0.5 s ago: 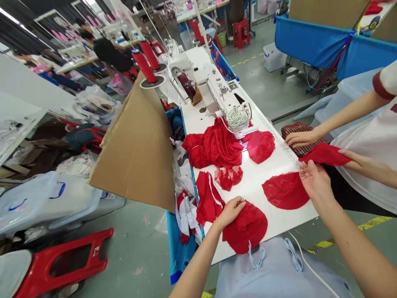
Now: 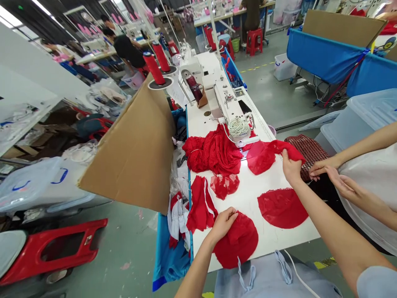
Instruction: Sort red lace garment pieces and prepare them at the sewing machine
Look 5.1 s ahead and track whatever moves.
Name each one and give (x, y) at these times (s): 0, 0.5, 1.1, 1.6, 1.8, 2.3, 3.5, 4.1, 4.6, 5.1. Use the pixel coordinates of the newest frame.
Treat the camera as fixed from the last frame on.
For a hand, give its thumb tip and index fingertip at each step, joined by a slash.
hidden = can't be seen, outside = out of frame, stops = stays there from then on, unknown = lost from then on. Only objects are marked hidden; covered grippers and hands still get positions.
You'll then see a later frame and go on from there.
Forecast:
red lace cup piece with lace strip: (237, 240) (237, 238) (239, 235) (247, 236) (246, 235) (247, 236) (246, 228) (250, 232) (250, 232) (248, 226)
red lace cup piece: (282, 208) (282, 208) (294, 216) (294, 225) (293, 226) (293, 225) (285, 223) (294, 226) (294, 228) (293, 223)
red lace cup piece: (283, 151) (254, 152) (257, 166) (257, 166) (257, 166) (257, 166) (257, 144) stops
left hand: (238, 214)/(234, 219) (237, 213)/(236, 218) (243, 212)/(247, 212) (247, 223)/(253, 212) (243, 221)/(249, 214) (240, 223)/(247, 215) (238, 220)/(244, 209) (243, 222)/(248, 212) (238, 223)/(243, 222) (239, 221)/(242, 218)
right hand: (281, 149)/(277, 155) (257, 165)/(257, 159) (274, 222)/(271, 204) (271, 237)/(268, 219) (270, 240)/(262, 225) (270, 244)/(261, 233) (251, 166)/(249, 157) (285, 236)/(276, 224) (277, 241)/(269, 236) (278, 246)/(270, 235)

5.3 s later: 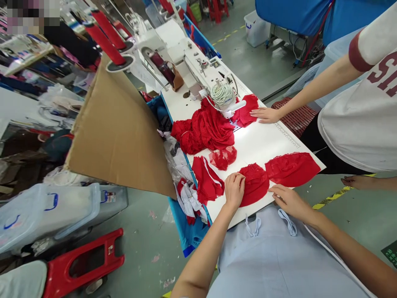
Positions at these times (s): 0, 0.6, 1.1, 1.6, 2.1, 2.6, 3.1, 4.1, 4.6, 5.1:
red lace cup piece with lace strip: (252, 184) (249, 184) (246, 181) (246, 183) (245, 182) (245, 181) (249, 179) (260, 181) (264, 177) (283, 183)
red lace cup piece: (292, 170) (292, 170) (292, 170) (292, 170) (292, 170) (292, 170) (292, 170) (292, 170) (292, 161) (291, 159)
left hand: (242, 179)/(244, 178) (238, 176)/(238, 176) (241, 167)/(243, 164) (241, 170)/(241, 170) (241, 167)/(241, 168) (242, 163)/(239, 165) (247, 164)/(247, 163) (260, 165)/(262, 167) (251, 167)/(246, 170) (289, 167)/(284, 174)
right hand: (274, 194)/(266, 192) (258, 195)/(253, 197) (257, 189)/(249, 188) (258, 193)/(250, 192) (259, 193)/(250, 189) (260, 194)/(249, 187) (259, 188)/(254, 185) (271, 171)/(271, 174) (268, 167)/(268, 166) (289, 154)/(285, 157)

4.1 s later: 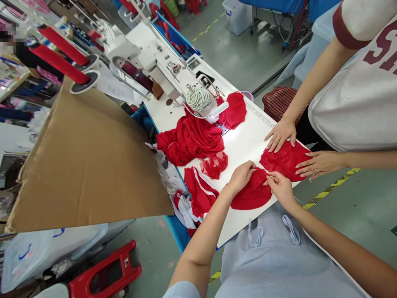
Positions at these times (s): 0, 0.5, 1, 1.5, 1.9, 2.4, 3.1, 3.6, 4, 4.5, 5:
red lace cup piece with lace strip: (252, 191) (250, 192) (253, 205) stops
red lace cup piece: (287, 160) (288, 159) (285, 163) (300, 177) (295, 184) (291, 182) (289, 179) (272, 168) (266, 164) (262, 162) (261, 162)
left hand: (253, 169)/(256, 171) (241, 175)/(239, 178) (278, 178)/(275, 184) (293, 164)/(283, 168) (283, 171)/(278, 174) (276, 173)/(272, 176) (274, 172)/(269, 173) (261, 161)/(255, 162) (258, 156)/(255, 147) (252, 152)/(249, 154) unknown
right hand: (266, 175)/(266, 176) (263, 169)/(262, 167) (281, 156)/(278, 158) (303, 164)/(303, 160) (294, 185)/(293, 183) (295, 177)/(301, 174) (293, 174)/(303, 156) (286, 166)/(286, 151) (284, 162)/(282, 150) (275, 157)/(271, 143) (263, 158)/(261, 157)

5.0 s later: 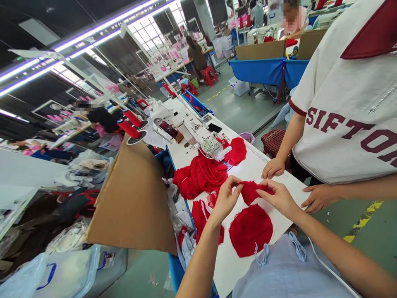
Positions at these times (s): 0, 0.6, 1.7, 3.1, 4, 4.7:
red lace cup piece: (254, 192) (251, 193) (249, 193) (276, 195) (310, 197) (321, 196)

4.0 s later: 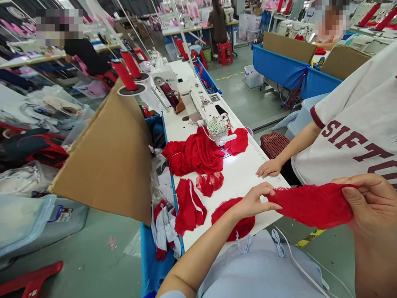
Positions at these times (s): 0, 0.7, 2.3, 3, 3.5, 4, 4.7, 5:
red lace cup piece: (314, 205) (324, 207) (291, 191) (281, 189) (272, 185) (278, 204) (269, 211) (253, 204)
left hand: (285, 210)/(274, 202) (278, 196)/(273, 197) (264, 180)/(257, 180) (258, 178)/(250, 180) (248, 177)/(248, 178) (242, 199)/(258, 206) (262, 204)/(266, 210) (248, 186)/(253, 190)
right hand: (338, 187)/(345, 186) (368, 199)/(378, 198) (325, 185)/(329, 184) unknown

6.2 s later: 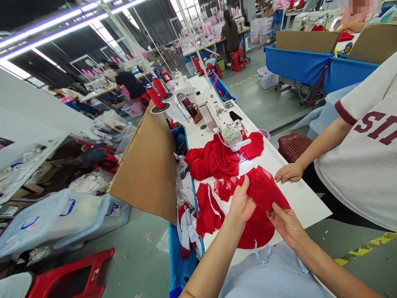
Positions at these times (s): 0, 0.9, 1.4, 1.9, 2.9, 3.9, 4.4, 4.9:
red lace cup piece with lace strip: (256, 232) (256, 232) (256, 232) (256, 232) (256, 232) (195, 253) (182, 257) (192, 246)
red lace cup piece: (265, 191) (264, 187) (277, 197) (275, 195) (279, 194) (222, 214) stops
left hand: (249, 174)/(253, 176) (258, 180)/(259, 177) (274, 194)/(272, 188) (268, 190)/(267, 188) (267, 182)/(268, 183) (222, 254)/(224, 252) (197, 261)/(196, 264) (199, 259)/(198, 265)
right hand: (272, 203)/(274, 204) (275, 205)/(280, 203) (282, 226)/(286, 223) (284, 200)/(278, 191) (283, 204)/(288, 194) (227, 242)/(236, 240) (220, 230)/(231, 226) (224, 241)/(235, 240)

